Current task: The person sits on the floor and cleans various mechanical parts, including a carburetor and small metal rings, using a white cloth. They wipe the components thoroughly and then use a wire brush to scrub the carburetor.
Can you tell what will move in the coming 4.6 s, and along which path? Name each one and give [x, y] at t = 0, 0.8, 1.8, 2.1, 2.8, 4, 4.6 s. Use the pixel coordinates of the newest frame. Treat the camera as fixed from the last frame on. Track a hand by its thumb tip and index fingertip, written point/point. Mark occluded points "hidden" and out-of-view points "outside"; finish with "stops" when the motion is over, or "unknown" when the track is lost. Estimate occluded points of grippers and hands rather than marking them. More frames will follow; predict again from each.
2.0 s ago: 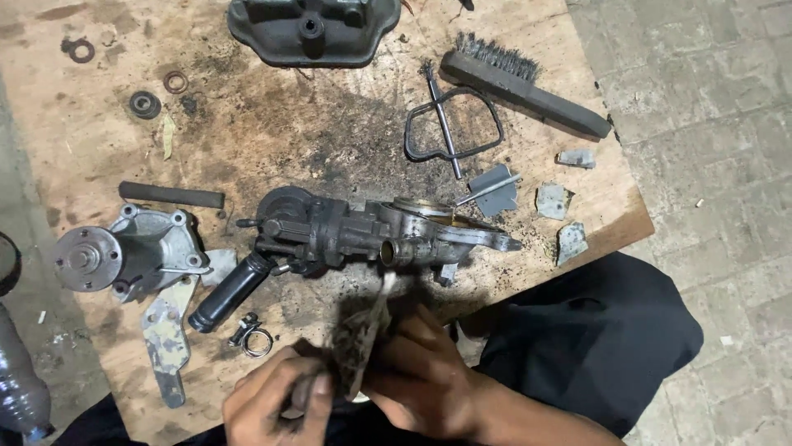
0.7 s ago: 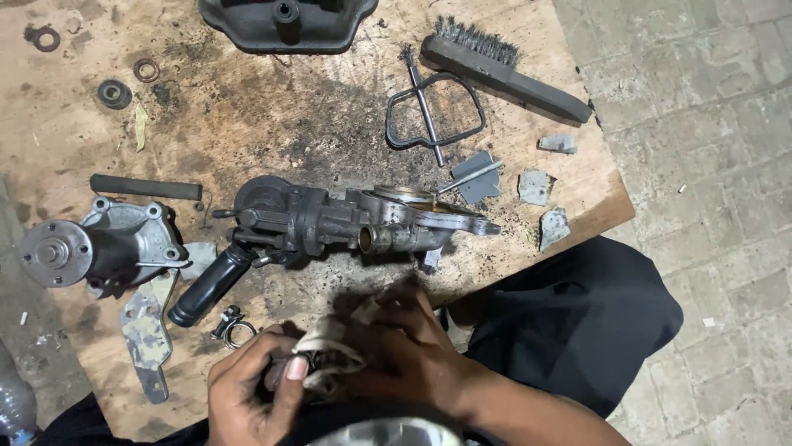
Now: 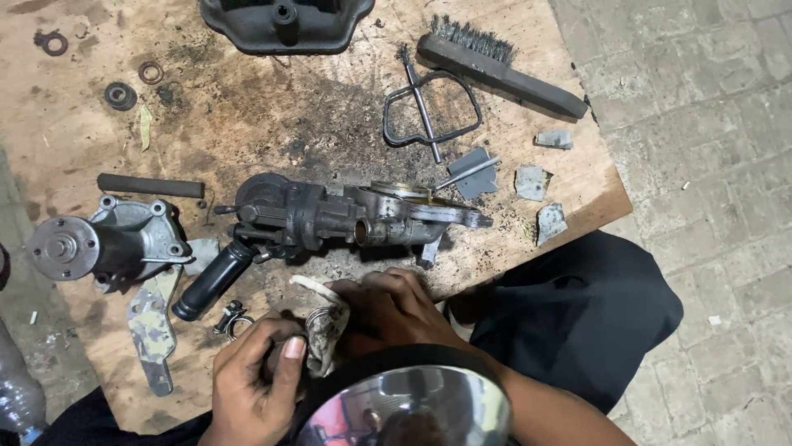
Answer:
stained white cloth: [325, 322] [320, 328] [324, 335] [323, 329] [350, 365] [345, 376] [351, 361]
metal wire hose clamp: [317, 323] hidden [318, 335] [316, 335] [314, 391] hidden [329, 381]
left hand: [296, 347]/[301, 341] [309, 355]/[312, 354] [301, 357]/[307, 347] [302, 353]/[307, 349] [291, 365]/[300, 372] [309, 379]/[317, 389] [309, 386]/[320, 386]
right hand: [347, 349]/[341, 310] [338, 356]/[336, 318] [341, 370]/[340, 346] [353, 368]/[336, 350] [374, 387]/[375, 384] [342, 404]/[357, 381] [355, 391]/[349, 351]

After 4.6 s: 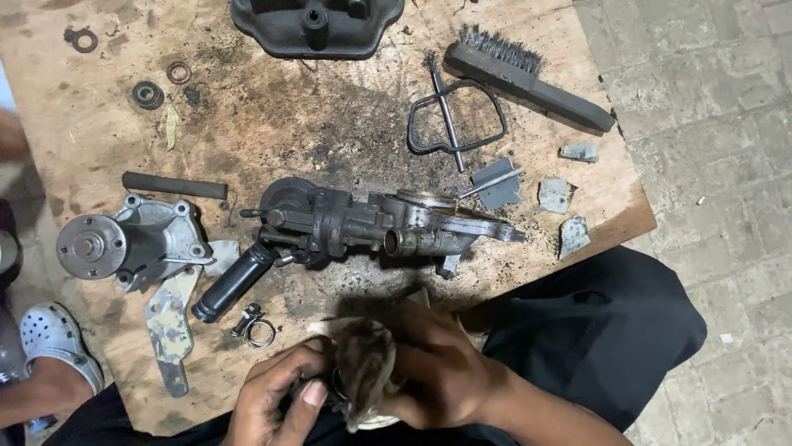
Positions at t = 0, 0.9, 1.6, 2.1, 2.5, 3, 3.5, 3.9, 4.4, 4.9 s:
stained white cloth: [364, 367] [355, 376] [357, 378] [358, 381] [359, 381] [393, 350] [382, 329] [370, 346] [416, 325] [396, 335]
metal wire hose clamp: [338, 385] hidden hidden hidden hidden [336, 361] [342, 334] [346, 359] [330, 332] [344, 331]
left hand: [318, 389]/[328, 389] [317, 383]/[325, 389] [319, 385]/[326, 396] [320, 386]/[324, 395] [321, 384]/[328, 392] [315, 377]/[325, 384] [322, 360]/[334, 340] [343, 373]/[338, 357] [323, 357]/[311, 346] [341, 361]/[331, 342]
right hand: [367, 398]/[361, 356] [358, 395]/[360, 375] [373, 395]/[364, 381] [371, 395]/[365, 381] [378, 395]/[371, 386] [395, 341]/[402, 346] [386, 339]/[383, 340] [377, 333]/[367, 318] [459, 302]/[446, 297] [441, 330]/[420, 285]

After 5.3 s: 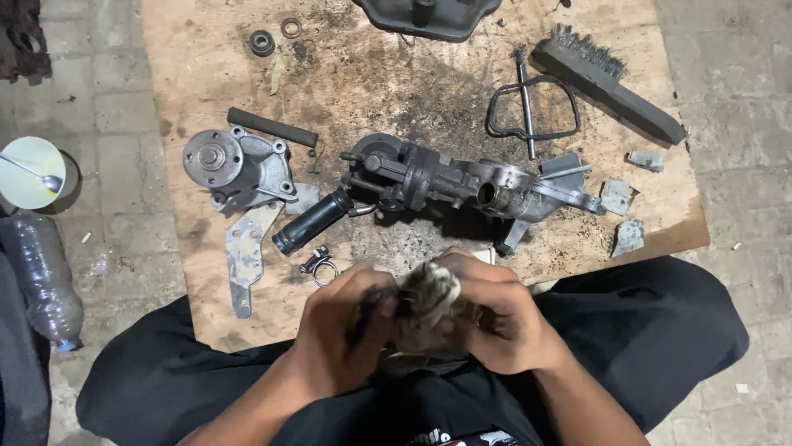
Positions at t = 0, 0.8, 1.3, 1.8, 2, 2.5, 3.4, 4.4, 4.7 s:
stained white cloth: [429, 307] [431, 324] [438, 311] [484, 300] [513, 293] [439, 294] [474, 296] [427, 301] [448, 291]
metal wire hose clamp: [398, 304] hidden hidden [421, 298] [422, 289] [420, 289] [411, 295] [409, 286] [412, 288]
left hand: [392, 308]/[401, 306] [402, 307]/[422, 305] [408, 304]/[422, 300] [399, 318]/[409, 312] [403, 312]/[408, 310] [409, 319]/[415, 308] [389, 322]/[394, 312] [404, 316]/[403, 298] [404, 311]/[392, 286]
right hand: [448, 327]/[425, 307] [446, 325]/[448, 302] [445, 304]/[445, 288] [520, 277]/[506, 252] [565, 277]/[537, 243] [441, 279]/[448, 292] [513, 297]/[479, 245] [446, 304]/[432, 296] [466, 263]/[461, 258]

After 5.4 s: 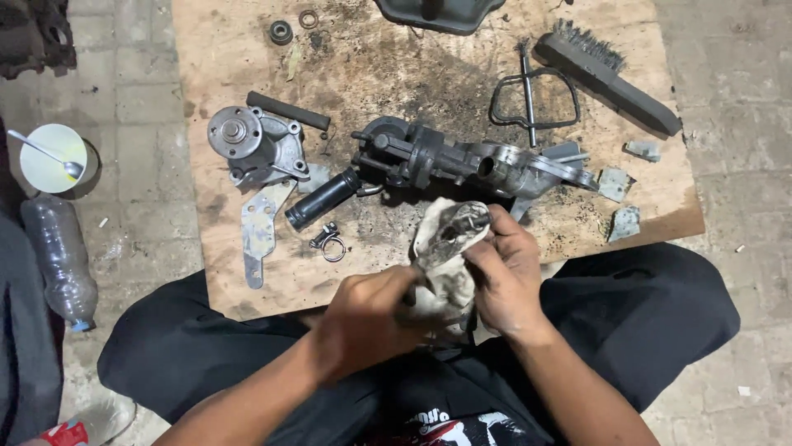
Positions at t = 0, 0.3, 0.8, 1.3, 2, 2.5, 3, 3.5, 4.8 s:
stained white cloth: [443, 263] [424, 257] [403, 275] [407, 273] [403, 263] [399, 265] [371, 218] [377, 243] [382, 277]
wooden-handled wire brush: [606, 79] [606, 79] [606, 79] [606, 79] [606, 66] [523, 170] [448, 232] [529, 107] [507, 183]
metal wire hose clamp: [465, 224] [462, 225] [435, 240] [427, 240] [430, 256] [428, 223] [420, 216] [409, 207] [411, 252]
left hand: [444, 310]/[423, 286] [394, 252]/[399, 236] [420, 263]/[397, 255] [410, 258]/[415, 232] [411, 278]/[406, 223] [413, 242]/[414, 202] [384, 224]/[377, 181] [378, 226]/[381, 185] [383, 263]/[405, 208]
right hand: [463, 239]/[460, 224] [448, 249]/[447, 226] [426, 266]/[415, 263] [430, 264]/[421, 246] [621, 108]/[647, 88] [576, 112]/[580, 153] [516, 144]/[533, 159] [550, 59]/[554, 97] [552, 115]/[566, 153]

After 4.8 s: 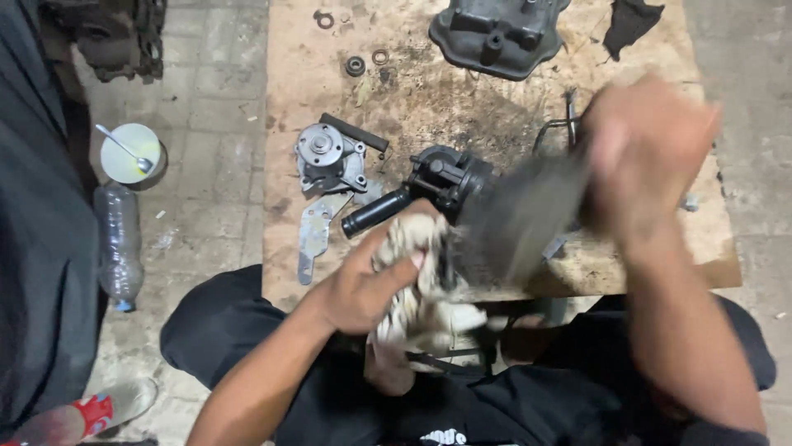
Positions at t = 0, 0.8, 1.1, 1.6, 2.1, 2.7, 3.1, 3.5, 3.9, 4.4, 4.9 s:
stained white cloth: [418, 282] [411, 282] [408, 279] [405, 264] [413, 278] [404, 257] [418, 252] [427, 265] [434, 257] [419, 245] [459, 259]
wooden-handled wire brush: [538, 211] [511, 244] [514, 245] [518, 271] [531, 177] [528, 174] [545, 202] [636, 203] [649, 211] [673, 262] [708, 260]
metal wire hose clamp: [447, 263] [442, 244] [440, 235] [437, 234] [449, 272] [454, 238] [455, 232] [475, 227] [474, 228] [490, 219] [515, 216]
left hand: [421, 269]/[444, 224] [421, 259]/[435, 226] [411, 270]/[430, 234] [414, 256]/[425, 215] [425, 275]/[440, 253] [436, 248]/[431, 242] [428, 251]/[438, 204] [432, 250]/[444, 211] [449, 247]/[453, 227] [425, 241]/[450, 181] [464, 228]/[485, 182]
right hand: [585, 151]/[594, 186] [547, 187]/[558, 211] [548, 188]/[554, 214] [563, 197]/[581, 216] [583, 132]/[585, 174] [467, 261]/[469, 224] [463, 263]/[465, 221] [486, 249]/[526, 232] [492, 253]/[539, 240] [507, 237]/[561, 237] [525, 236]/[580, 233]

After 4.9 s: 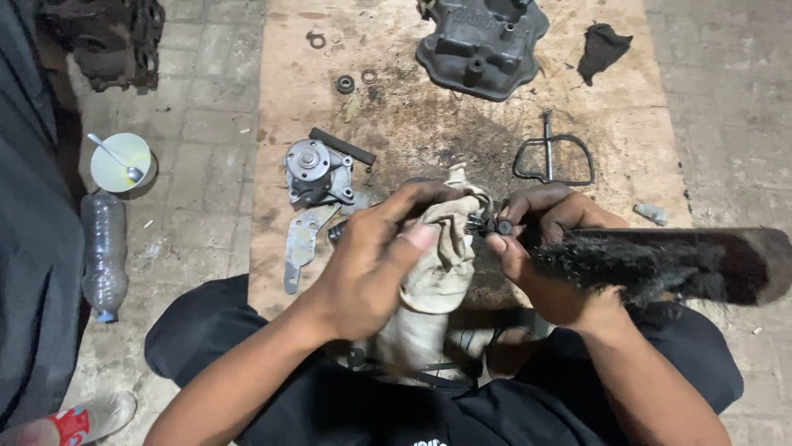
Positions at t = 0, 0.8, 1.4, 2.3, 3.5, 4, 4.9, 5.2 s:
stained white cloth: [436, 266] [414, 290] [419, 289] [411, 289] [412, 283] [398, 279] [414, 280] [422, 279]
wooden-handled wire brush: [662, 266] [602, 297] [590, 299] [580, 191] [506, 182] [446, 323] [455, 340] [471, 336]
metal wire hose clamp: [490, 225] [455, 246] [456, 242] [439, 233] [433, 269] hidden hidden hidden
left hand: [439, 236]/[461, 193] [426, 265]/[444, 235] [438, 258]/[440, 264] [422, 257]/[428, 260] [410, 294]/[424, 266] [415, 295]/[417, 270] [435, 292]/[452, 246] [431, 292]/[446, 257]
right hand: [502, 245]/[552, 242] [464, 267]/[512, 276] [460, 258]/[501, 269] [488, 254]/[504, 225] [517, 149]/[541, 165] [439, 284]/[495, 269] [468, 246]/[506, 244] [489, 244]/[525, 250]

